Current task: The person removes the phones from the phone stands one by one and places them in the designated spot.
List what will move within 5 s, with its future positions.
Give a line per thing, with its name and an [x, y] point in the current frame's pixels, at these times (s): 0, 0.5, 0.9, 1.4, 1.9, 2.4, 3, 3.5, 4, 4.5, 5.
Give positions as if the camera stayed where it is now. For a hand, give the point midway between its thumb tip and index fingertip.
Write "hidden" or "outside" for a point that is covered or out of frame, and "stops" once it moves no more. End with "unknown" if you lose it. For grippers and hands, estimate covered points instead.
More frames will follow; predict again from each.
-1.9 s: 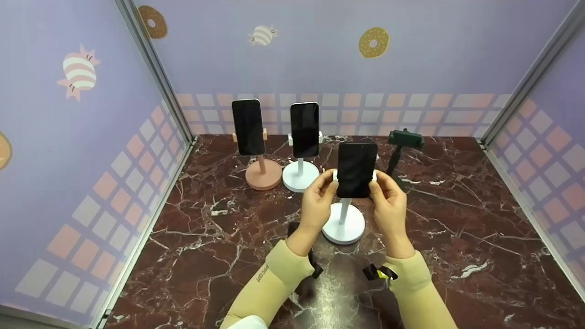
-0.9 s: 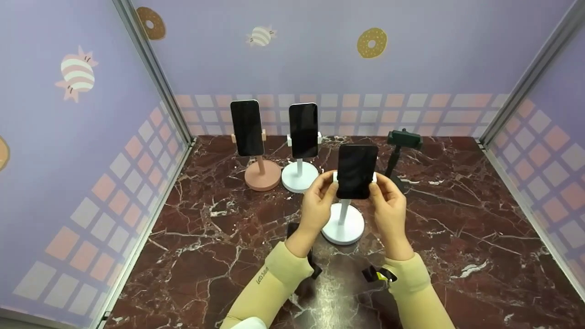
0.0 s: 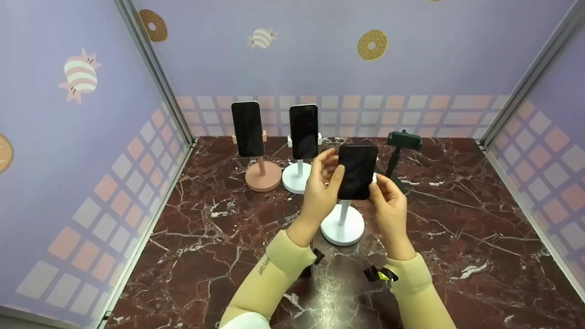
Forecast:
left hand: [335, 155] [364, 136] [377, 139] [375, 147] [374, 152] [372, 150] [367, 151] stops

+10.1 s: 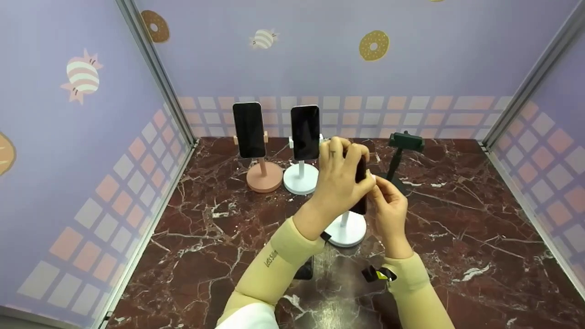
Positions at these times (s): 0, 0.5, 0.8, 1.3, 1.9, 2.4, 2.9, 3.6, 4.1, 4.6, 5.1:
black smartphone: [351, 182] [335, 182] [323, 182] [303, 186] [283, 199] [272, 211] [270, 220] [268, 237] [271, 242] [272, 245] [275, 244]
left hand: [361, 161] [343, 162] [331, 161] [310, 166] [290, 177] [281, 188] [277, 198] [279, 215] [281, 221] [285, 218] [286, 217]
right hand: [367, 177] [366, 176] [366, 176] [375, 175] [357, 182] [348, 186] [345, 192] stops

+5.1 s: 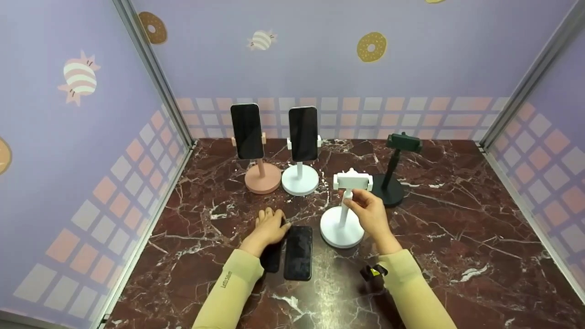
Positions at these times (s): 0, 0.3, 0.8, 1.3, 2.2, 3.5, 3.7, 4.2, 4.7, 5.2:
white phone stand: [345, 210] [345, 210] [345, 211] [344, 200] [346, 175] [346, 169] stops
right hand: [341, 193] [341, 193] [342, 193] [343, 181] [342, 158] [343, 151] stops

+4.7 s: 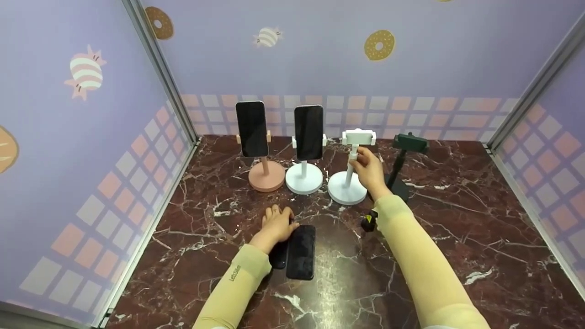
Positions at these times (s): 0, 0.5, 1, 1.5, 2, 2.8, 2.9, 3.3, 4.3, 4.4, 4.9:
black smartphone with pale edge: [309, 132] [309, 132] [309, 132] [309, 132] [309, 132] [309, 132] [309, 132] [308, 134] [323, 153] [330, 156] [357, 172]
pale blue phone stand: [304, 168] [304, 168] [304, 168] [304, 168] [304, 168] [304, 169] [305, 169] [304, 169] [316, 193] [322, 197] [344, 209]
left hand: [292, 218] [291, 217] [291, 206] [289, 178] [290, 154] [289, 138] [290, 137] [290, 138] [301, 157] [308, 160] [333, 175]
right hand: [348, 152] [350, 153] [353, 157] [347, 167] [328, 151] [321, 137] [320, 137] [318, 139] [335, 157] [342, 162] [366, 178]

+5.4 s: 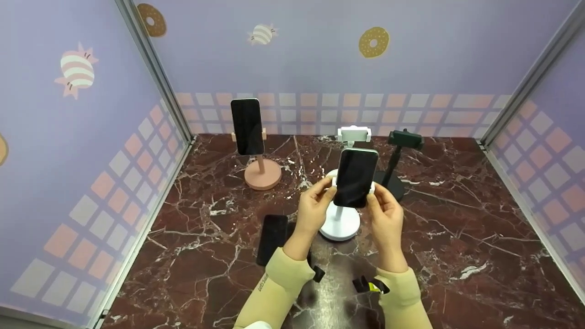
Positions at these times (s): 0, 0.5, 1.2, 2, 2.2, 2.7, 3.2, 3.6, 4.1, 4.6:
pale blue phone stand: [340, 211] [340, 213] [340, 213] [346, 218] [349, 222] [345, 216] stops
left hand: [331, 179] [330, 182] [330, 180] [371, 148] [376, 151] [374, 159] [369, 159] [364, 159] stops

